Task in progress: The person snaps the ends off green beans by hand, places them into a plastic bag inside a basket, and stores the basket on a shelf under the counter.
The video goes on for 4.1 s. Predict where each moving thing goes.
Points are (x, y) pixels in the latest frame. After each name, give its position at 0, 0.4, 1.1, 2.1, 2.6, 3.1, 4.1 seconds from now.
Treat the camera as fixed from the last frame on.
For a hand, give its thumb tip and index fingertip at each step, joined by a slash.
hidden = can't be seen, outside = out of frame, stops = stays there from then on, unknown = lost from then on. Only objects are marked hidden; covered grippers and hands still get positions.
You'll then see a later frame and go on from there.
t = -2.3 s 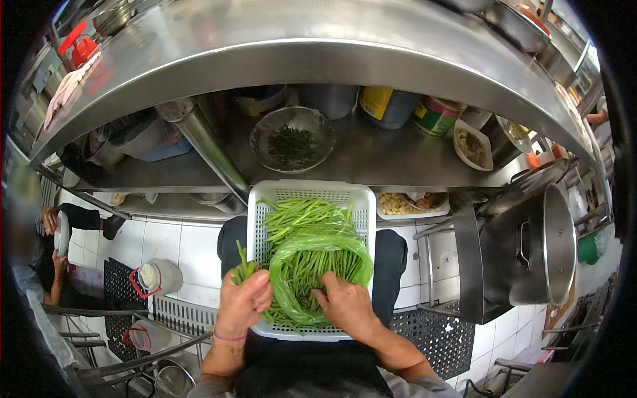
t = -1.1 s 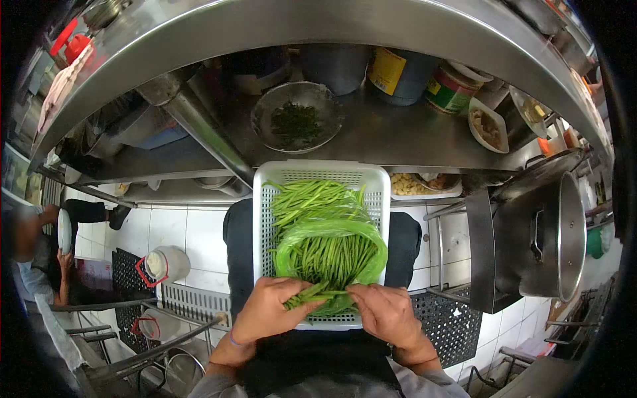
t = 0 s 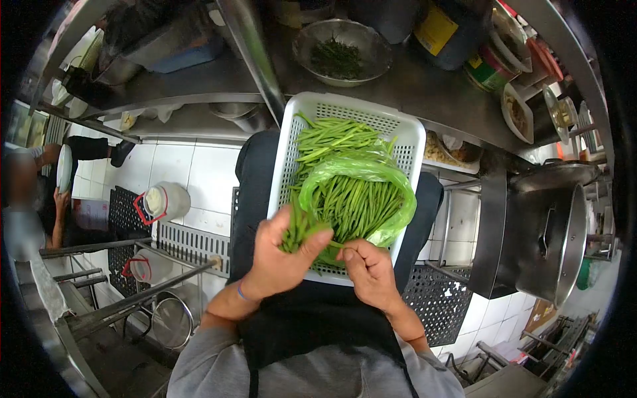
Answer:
bunch of green beans: (299, 231) (280, 235) (279, 174) hidden hidden hidden hidden
single green bean: (335, 245) (288, 285) hidden hidden hidden hidden hidden
left hand: (334, 240)/(321, 228) (304, 243)/(302, 256) (307, 174)/(304, 179) (286, 134)/(283, 135) (285, 136)/(281, 136) (331, 178)/(322, 161) (337, 170)/(329, 153)
right hand: (344, 254)/(339, 257) (414, 235)/(408, 246) (402, 249)/(396, 251) (412, 31)/(415, 21) (323, 196)/(321, 181) (340, 253)/(335, 227) (383, 230)/(374, 218)

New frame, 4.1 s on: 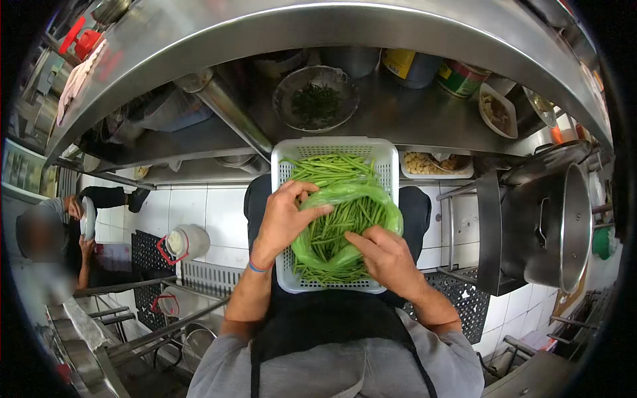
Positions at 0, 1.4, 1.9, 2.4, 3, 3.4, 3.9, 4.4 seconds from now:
left hand: (321, 207)/(313, 194) (300, 207)/(304, 202) (309, 190)/(315, 193) (361, 248)/(355, 232) (358, 276)/(368, 266) (324, 206)/(337, 200) (323, 227)/(328, 221) (335, 226)/(339, 216)
right hand: (367, 251)/(357, 242) (372, 256)/(358, 244) (367, 174)/(369, 160) (384, 228)/(373, 222) (387, 254)/(379, 247) (353, 231)/(352, 222) (364, 219)/(366, 213) (379, 224)/(382, 217)

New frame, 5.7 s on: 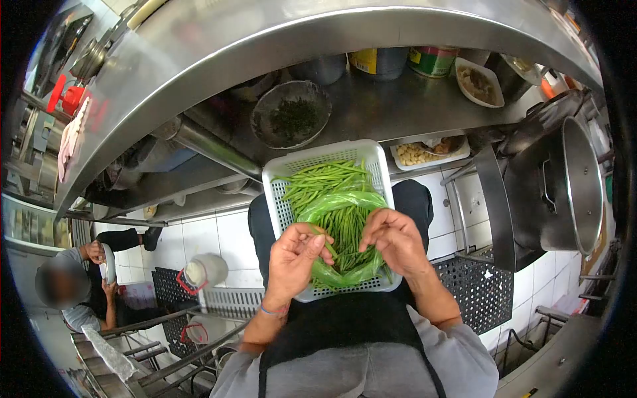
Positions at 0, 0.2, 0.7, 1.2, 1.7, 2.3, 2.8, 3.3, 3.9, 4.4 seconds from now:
bunch of green beans: (324, 244) (322, 238) (317, 243) (317, 233) (343, 250) (341, 243) (338, 245) (336, 245) (335, 251) (337, 253)
left hand: (323, 239)/(323, 236) (317, 233)/(317, 232) (315, 232)/(318, 226) (314, 234)/(316, 227) (348, 254)/(353, 254) (341, 245)/(343, 253) (346, 250)/(347, 257) (343, 246)/(347, 258) (342, 249)/(345, 264) (341, 249)/(342, 262)
right hand: (377, 232)/(371, 231) (351, 248)/(341, 246) (330, 255)/(330, 241) (344, 246)/(340, 237) (361, 255)/(352, 244) (366, 243)/(356, 233) (352, 232)/(341, 231) (344, 229)/(337, 226) (342, 230)/(335, 226) (345, 230)/(339, 223)

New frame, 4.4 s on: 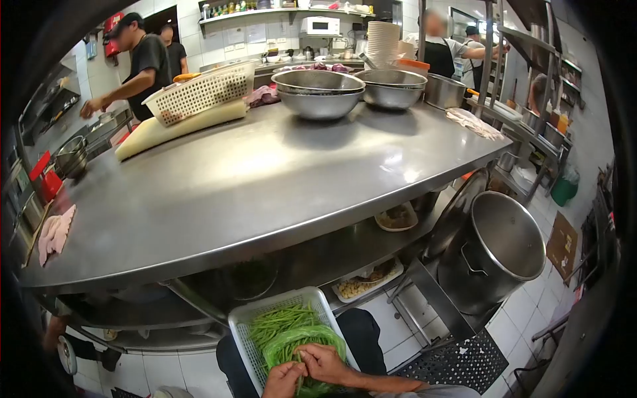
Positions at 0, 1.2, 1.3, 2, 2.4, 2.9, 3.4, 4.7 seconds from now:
bunch of green beans: (300, 368) (279, 365) (278, 364) (272, 363) (262, 380) (272, 374) (290, 363) (257, 360)
left hand: (303, 365)/(306, 374) (277, 360)/(280, 363) (274, 360)/(277, 362) (288, 364)/(286, 360) (259, 367)/(264, 377) (274, 371)/(282, 377) (301, 362)/(297, 360) (266, 356)/(274, 360)
right hand: (303, 353)/(297, 349) (297, 367)/(290, 376) (297, 369)/(289, 376) (310, 362)/(309, 361) (346, 338)/(348, 343) (306, 349)/(304, 347) (314, 356)/(311, 352) (329, 345)/(323, 349)

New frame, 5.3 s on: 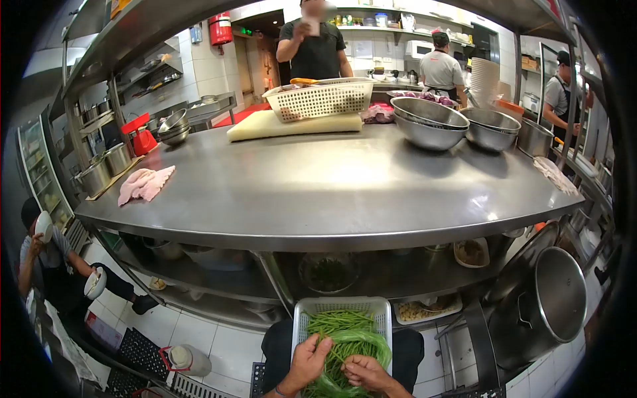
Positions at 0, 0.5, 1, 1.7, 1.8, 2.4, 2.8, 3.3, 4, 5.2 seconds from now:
bunch of green beans: (321, 342) (316, 360) (304, 340) (341, 361) (341, 362) (321, 346) (319, 342) (314, 347) (302, 346) (306, 335)
single green bean: hidden hidden hidden (356, 360) (356, 360) (331, 358) (329, 358) hidden hidden hidden
left hand: (329, 340)/(333, 344) (321, 351)/(325, 360) (299, 334)/(310, 343) (353, 362)/(350, 373) (353, 361)/(349, 372) (317, 336)/(325, 348) (315, 337)/(324, 347) (312, 346)/(317, 357) (318, 348)/(316, 347) (313, 332)/(314, 337)
right hand: (348, 363)/(342, 369) (384, 346)/(376, 350) (363, 349)/(363, 347) (365, 361)/(365, 358) (364, 360)/(366, 357) (347, 366)/(339, 367) (340, 365)/(338, 367) (376, 347)/(372, 350) (350, 358)/(351, 355) (353, 354)/(342, 354)

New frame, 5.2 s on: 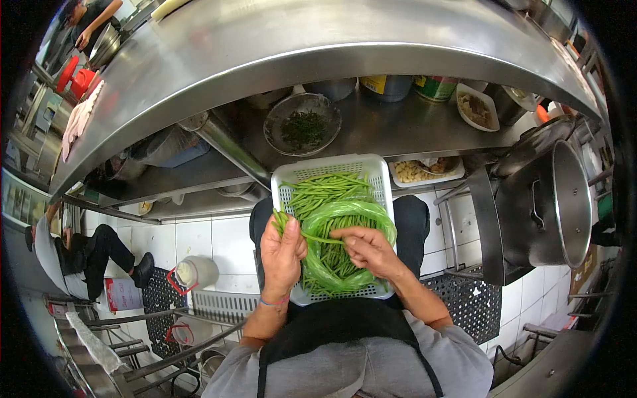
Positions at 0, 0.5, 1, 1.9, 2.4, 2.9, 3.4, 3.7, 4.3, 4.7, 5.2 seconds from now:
bunch of green beans: (282, 224) (292, 254) (265, 217) (320, 245) (321, 236) (318, 238) (280, 245) (296, 241) (314, 238) (323, 245) (306, 236)
left hand: (289, 219)/(293, 224) (306, 255)/(304, 256) (268, 216)/(279, 223) (336, 247)/(336, 256) (332, 234)/(338, 239) (332, 237)/(337, 240) (288, 257)/(297, 263) (287, 242)/(303, 246) (324, 242)/(331, 237) (341, 254)/(347, 249) (320, 233)/(326, 235)
right hand: (348, 239)/(334, 239) (368, 222)/(364, 229) (338, 255)/(336, 246) (361, 239)/(361, 236) (362, 241)/(352, 241) (346, 254)/(340, 261) (372, 243)/(364, 241) (340, 246)/(335, 243) (341, 258)/(342, 254) (355, 245)/(357, 241) (377, 226)/(367, 228)

